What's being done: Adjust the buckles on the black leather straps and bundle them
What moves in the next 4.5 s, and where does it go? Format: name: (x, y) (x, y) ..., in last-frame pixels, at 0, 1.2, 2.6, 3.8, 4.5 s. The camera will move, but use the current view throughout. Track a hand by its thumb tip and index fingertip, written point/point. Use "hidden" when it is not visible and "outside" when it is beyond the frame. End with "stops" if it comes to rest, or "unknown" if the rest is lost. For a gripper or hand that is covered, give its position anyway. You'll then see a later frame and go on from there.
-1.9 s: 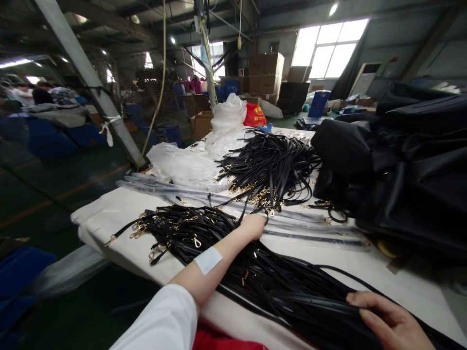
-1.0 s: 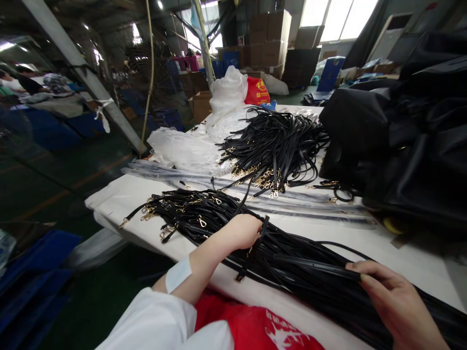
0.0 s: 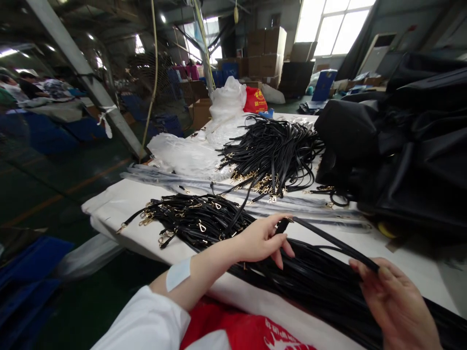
long black leather strap: (343, 247) (334, 235) (389, 266) (386, 263) (384, 263)
short black buckle strap: (281, 227) (296, 207) (321, 251) (332, 253) (334, 253)
left hand: (289, 239)/(295, 227) (301, 188)/(297, 208) (323, 257)/(329, 264) (335, 261)/(339, 265) (344, 253)/(336, 267)
right hand: (375, 268)/(371, 269) (355, 256)/(352, 256) (415, 266)/(384, 259) (367, 260)/(360, 254) (362, 260)/(355, 254)

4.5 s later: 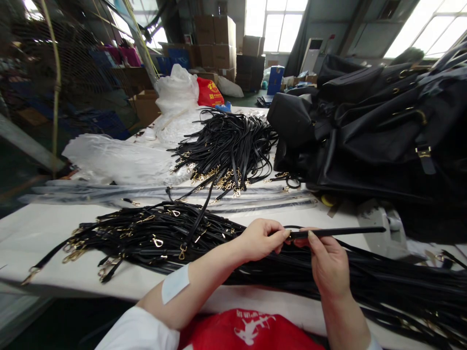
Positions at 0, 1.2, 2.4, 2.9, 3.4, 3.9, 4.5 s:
long black leather strap: (321, 232) (319, 236) (309, 244) (303, 248) (295, 235) (288, 255) (278, 258)
short black buckle strap: (286, 235) (280, 233) (278, 242) (280, 246) (275, 232) (270, 249) (265, 245)
left hand: (292, 233)/(289, 247) (289, 236)/(285, 241) (300, 253)/(290, 245) (303, 262)/(293, 249) unknown
right hand: (307, 234)/(303, 230) (304, 236)/(298, 236) (319, 234)/(313, 250) (307, 245)/(306, 264) (302, 237)/(303, 246) (279, 257)/(283, 253) (274, 260)/(272, 260)

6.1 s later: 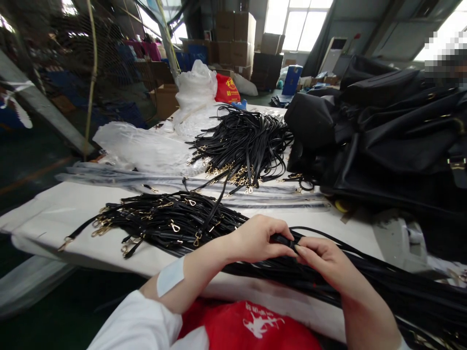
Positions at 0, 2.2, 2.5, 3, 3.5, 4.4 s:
long black leather strap: (295, 247) (299, 244) (302, 251) (292, 242) (268, 233) (283, 226)
short black buckle strap: (279, 240) (280, 238) (286, 247) (274, 238) (221, 211) (267, 182)
right hand: (295, 247)/(302, 265) (302, 244)/(302, 255) (302, 250)/(306, 268) (296, 249)/(293, 248) (295, 245)/(294, 243) (281, 238)/(271, 247)

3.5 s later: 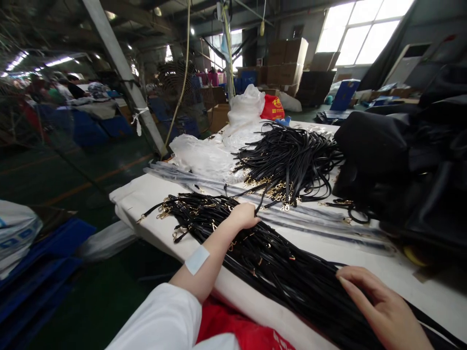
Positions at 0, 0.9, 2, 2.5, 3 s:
long black leather strap: (306, 259) (328, 256) (354, 332) (322, 289) (418, 334)
short black buckle strap: (257, 222) (313, 203) (274, 280) (279, 263) (284, 246)
left hand: (263, 216)/(256, 216) (324, 232)/(310, 219) (278, 293)/(265, 295) unknown
right hand: (342, 284)/(340, 282) (326, 269)/(312, 276) unknown

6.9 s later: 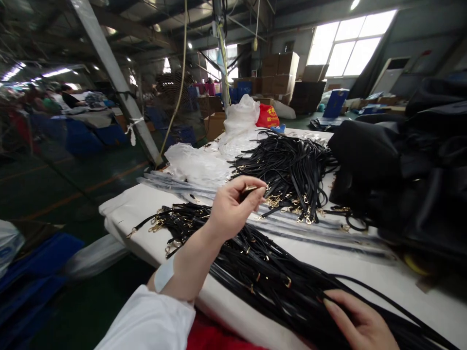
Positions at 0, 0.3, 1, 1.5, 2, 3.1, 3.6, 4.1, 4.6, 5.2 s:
long black leather strap: (328, 298) (318, 278) (316, 270) (309, 262) (385, 291) (385, 300) (383, 299) (384, 304) (392, 312) (356, 286)
short black buckle strap: (247, 196) (273, 302) (291, 304) (288, 300) (315, 286) (316, 282) (316, 281) (315, 279) (331, 285) (319, 276)
left hand: (268, 190)/(263, 187) (312, 251)/(305, 274) (327, 272)/(321, 267) (334, 278)/(332, 279) (323, 285)/(336, 281) (325, 285)/(332, 277) (327, 287)/(332, 276) (325, 285)/(328, 272) (346, 299)/(348, 278) (340, 292)/(342, 281)
right hand: (325, 305)/(322, 299) (320, 276)/(308, 281) (323, 266)/(312, 249) (332, 273)/(322, 251) (407, 291)/(375, 276) (359, 288)/(344, 281) (359, 289)/(346, 279) (359, 291)/(343, 280) (371, 300)/(351, 284) (363, 286)/(357, 296)

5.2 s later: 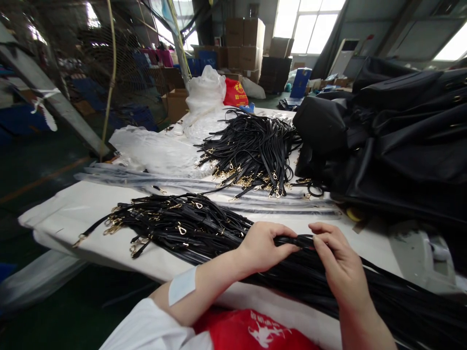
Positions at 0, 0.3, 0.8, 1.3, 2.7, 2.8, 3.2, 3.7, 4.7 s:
long black leather strap: (311, 241) (309, 239) (304, 241) (302, 241) (312, 245) (313, 246) (313, 246) (310, 243) (313, 253)
short black buckle strap: (283, 240) (283, 238) (283, 236) (285, 241) (287, 242) (288, 242) (290, 244) (289, 240) (297, 251)
left hand: (300, 249)/(301, 240) (298, 245)/(299, 238) (299, 243)/(296, 235) (305, 248)/(300, 241) (308, 253)/(303, 244) (309, 255)/(305, 244) (313, 254)/(311, 244) (311, 250)/(308, 241) (321, 263)/(312, 251)
right hand: (316, 240)/(312, 249) (314, 237)/(312, 249) (308, 238)/(306, 254) (307, 240)/(297, 243) (318, 244)/(313, 252) (317, 244)/(312, 252) (317, 244)/(312, 251) (314, 246)/(311, 247) (317, 250)/(313, 251)

